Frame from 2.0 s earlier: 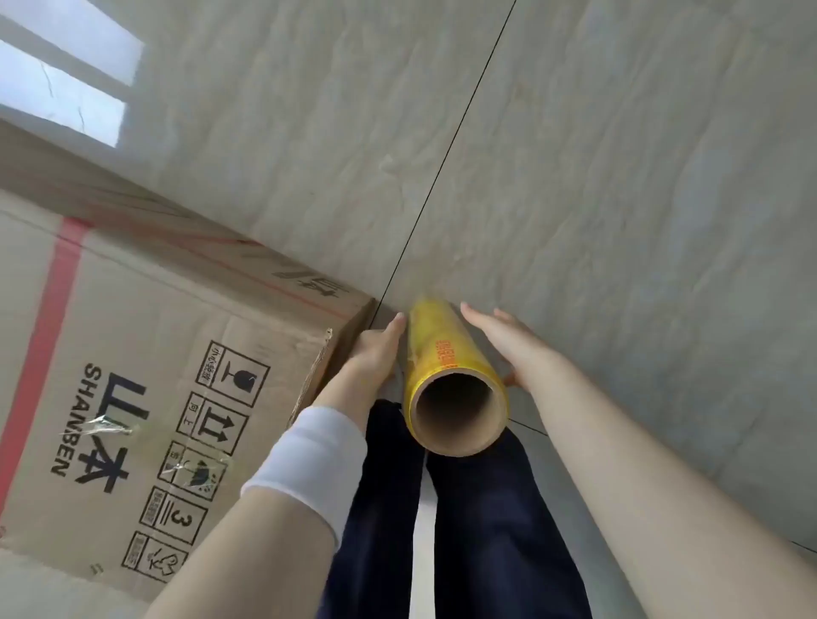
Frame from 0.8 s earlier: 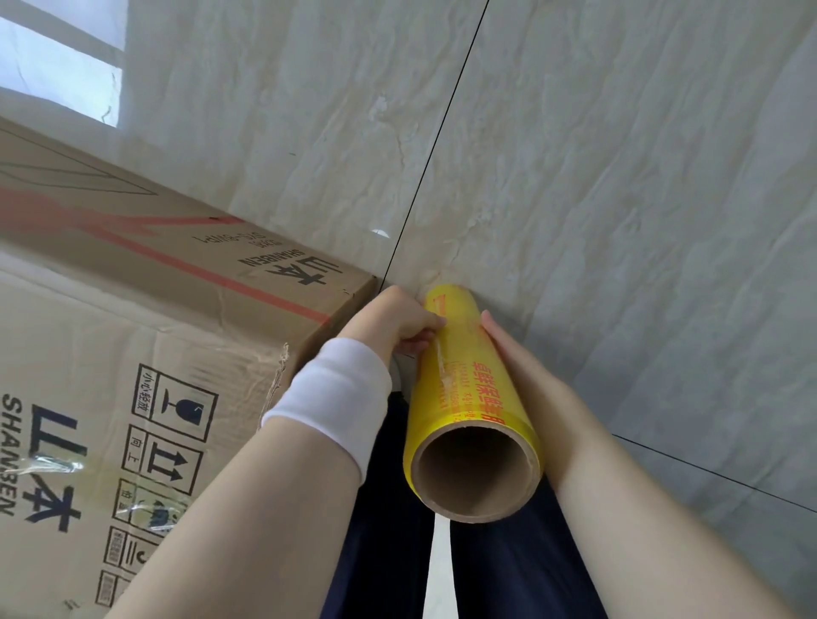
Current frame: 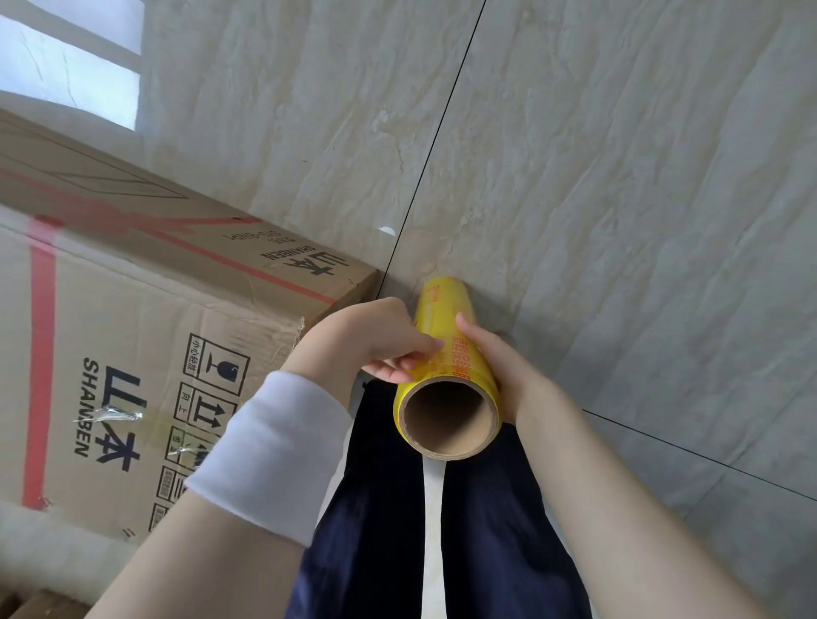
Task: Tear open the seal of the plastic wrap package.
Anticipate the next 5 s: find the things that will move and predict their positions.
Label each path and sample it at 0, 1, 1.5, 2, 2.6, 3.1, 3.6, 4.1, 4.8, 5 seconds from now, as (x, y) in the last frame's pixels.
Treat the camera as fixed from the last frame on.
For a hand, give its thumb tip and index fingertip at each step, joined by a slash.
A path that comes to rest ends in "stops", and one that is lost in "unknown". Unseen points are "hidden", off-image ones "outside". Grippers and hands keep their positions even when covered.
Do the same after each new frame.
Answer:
left hand: (445, 342)/(427, 357) (438, 314)/(437, 341) (443, 321)/(443, 338) (458, 325)/(441, 338) (449, 329)/(440, 344) (422, 295)/(430, 311) (444, 300)/(430, 304) (440, 275)/(444, 282) (436, 287)/(430, 285) (453, 279)/(434, 287)
right hand: (443, 311)/(444, 345) (441, 310)/(450, 338) (401, 311)/(444, 313) (409, 307)/(451, 313) (438, 321)/(458, 324) (461, 289)/(471, 310) (445, 286)/(465, 311) (447, 290)/(469, 315) stops

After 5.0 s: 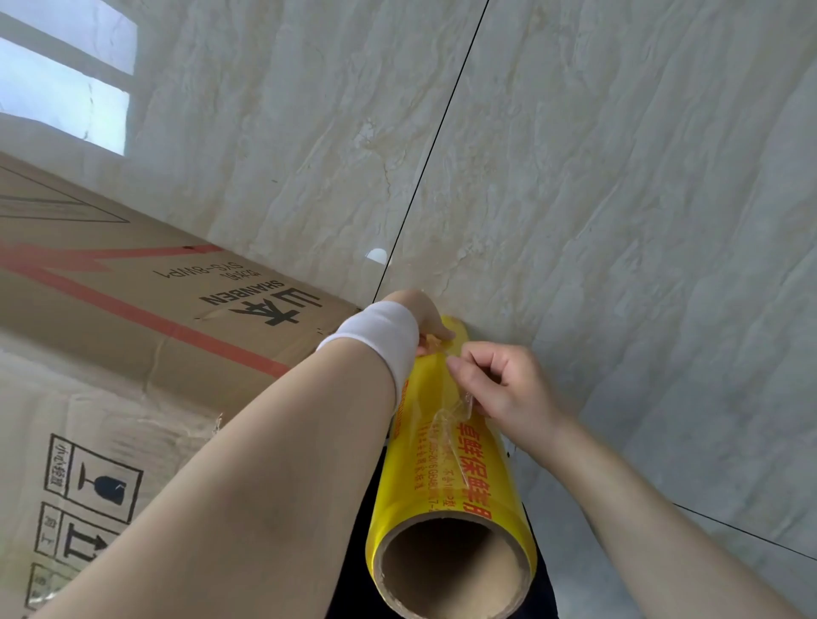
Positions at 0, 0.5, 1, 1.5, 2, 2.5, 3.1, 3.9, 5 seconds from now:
yellow roll of plastic wrap: (446, 444) (445, 446) (445, 445) (445, 444) (444, 445) (448, 452) (462, 438) (455, 429) (460, 428)
left hand: (449, 326)/(426, 337) (436, 320)/(438, 327) (443, 309)/(434, 314) (419, 326)/(429, 322) (421, 318)/(426, 315) (421, 330)/(413, 340) (442, 323)/(415, 325) (440, 317)/(433, 304) (448, 323)/(421, 304)
right hand: (440, 359)/(470, 399) (442, 361)/(474, 400) (443, 360)/(469, 398) (451, 357)/(471, 397) (453, 354)/(471, 393) (449, 312)/(469, 365) (448, 345)/(470, 314) (447, 283)/(485, 269) (447, 277)/(485, 263)

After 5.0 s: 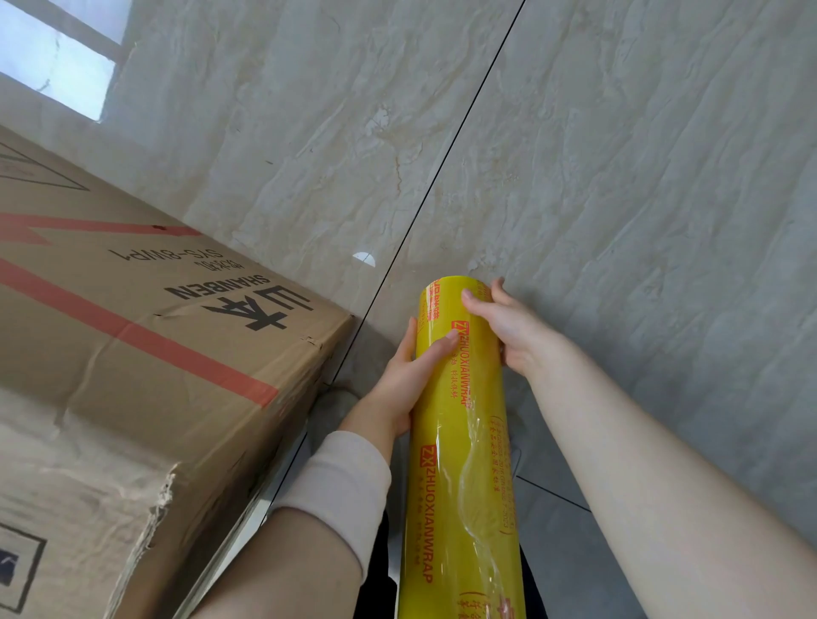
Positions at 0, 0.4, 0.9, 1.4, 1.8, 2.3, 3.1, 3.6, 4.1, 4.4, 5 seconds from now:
yellow roll of plastic wrap: (460, 462) (454, 463) (452, 469) (463, 471) (477, 465) (477, 461) (468, 467) (469, 470) (476, 460) (479, 459) (484, 458)
left hand: (457, 342)/(424, 317) (457, 336)/(418, 315) (461, 332)/(413, 313) (467, 329)/(416, 313) (467, 321)/(417, 311) (472, 315)/(433, 306) (464, 325)/(429, 310) (467, 329)/(421, 311) (456, 321)/(430, 313) stops
right hand: (457, 290)/(496, 278) (450, 317)/(485, 311) (473, 341)/(490, 362) (478, 371)/(488, 390) (473, 356)/(509, 380) (511, 331)/(527, 361) (486, 310)/(496, 339) (471, 307)/(501, 323) (522, 291)/(509, 309) (460, 278)/(485, 296) (466, 275)/(486, 293)

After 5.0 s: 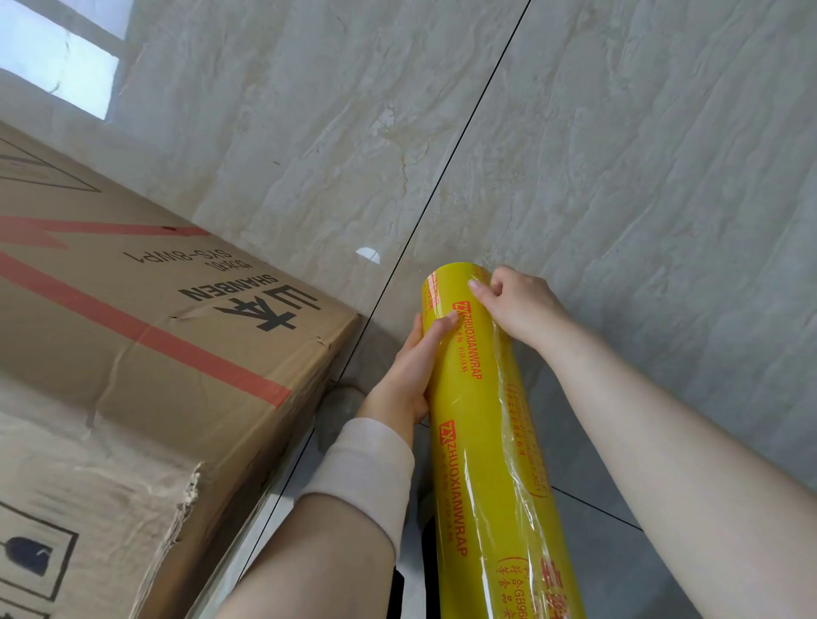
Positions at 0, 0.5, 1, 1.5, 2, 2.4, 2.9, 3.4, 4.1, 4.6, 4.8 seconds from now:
yellow roll of plastic wrap: (489, 454) (476, 452) (475, 453) (474, 444) (468, 449) (468, 449) (473, 446) (471, 445) (498, 400) (475, 353) (487, 343)
left hand: (464, 318)/(441, 313) (461, 316)/(435, 314) (460, 315)/(437, 313) (457, 307)/(447, 323) (450, 313)/(446, 322) (457, 312)/(441, 311) (453, 310)/(450, 323) (451, 307)/(449, 324) (421, 273)/(448, 296) (418, 272)/(444, 283) (429, 230)/(437, 286)
right hand: (472, 275)/(491, 292) (509, 269)/(510, 283) (484, 255)/(492, 268) (497, 234)/(498, 257) (481, 249)/(489, 258) (481, 259)/(486, 267) (516, 252)/(523, 253) (485, 256)/(510, 291) (467, 236)/(468, 261) (473, 226)/(455, 239) (527, 257)/(469, 294)

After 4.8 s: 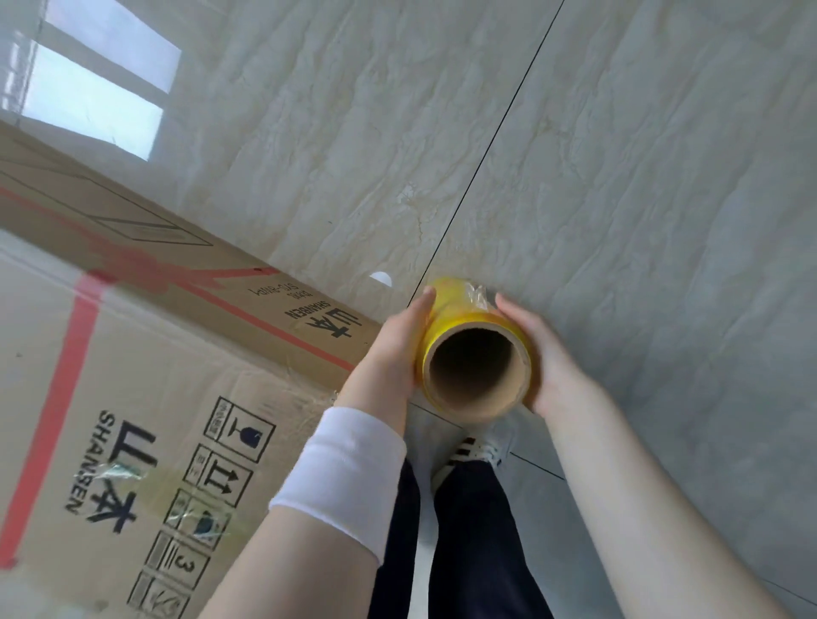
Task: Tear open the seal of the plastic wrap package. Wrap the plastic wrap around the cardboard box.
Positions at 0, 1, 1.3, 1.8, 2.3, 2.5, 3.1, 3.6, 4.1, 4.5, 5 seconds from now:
yellow roll of plastic wrap: (470, 340) (427, 404) (421, 396) (421, 403) (412, 393) (428, 389) (430, 397) (426, 408) (427, 414) (417, 415) (403, 411)
left hand: (438, 282)/(443, 309) (400, 355)/(393, 375) (396, 342)/(392, 360) (400, 338)/(392, 351) (368, 331)/(358, 344) (378, 344)/(366, 358) (431, 312)/(392, 318) (412, 314)/(411, 317) (386, 322)/(384, 329) (407, 324)/(399, 328) (378, 293)/(373, 298)
right hand: (489, 294)/(460, 313) (423, 370)/(437, 384) (423, 351)/(447, 360) (413, 343)/(398, 356) (386, 315)/(401, 298) (415, 315)/(424, 344) (439, 332)/(443, 341) (425, 333)/(437, 349) (420, 325)/(449, 330) (423, 330)/(421, 350) (401, 312)/(424, 338)

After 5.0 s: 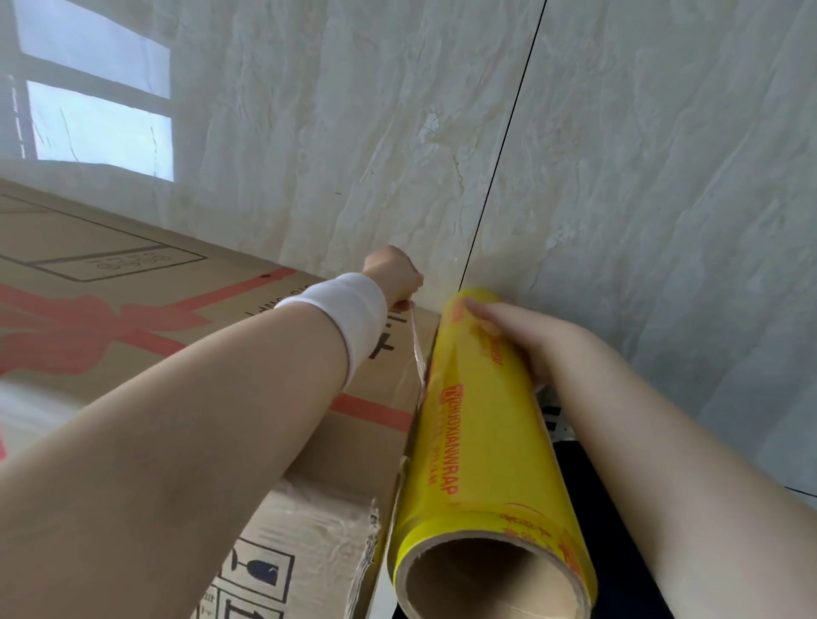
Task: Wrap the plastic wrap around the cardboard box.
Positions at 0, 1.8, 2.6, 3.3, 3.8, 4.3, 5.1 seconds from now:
yellow roll of plastic wrap: (484, 428) (494, 428) (557, 419) (548, 419) (541, 419) (498, 465) (485, 465)
left hand: (419, 275)/(414, 283) (411, 318)/(413, 328) (445, 391)/(465, 369) (451, 410)/(444, 403) (409, 444)/(416, 438) (454, 478)/(438, 459) (447, 301)/(449, 304)
right hand: (455, 298)/(492, 320) (476, 311)/(497, 329) (523, 309)/(515, 345) unknown

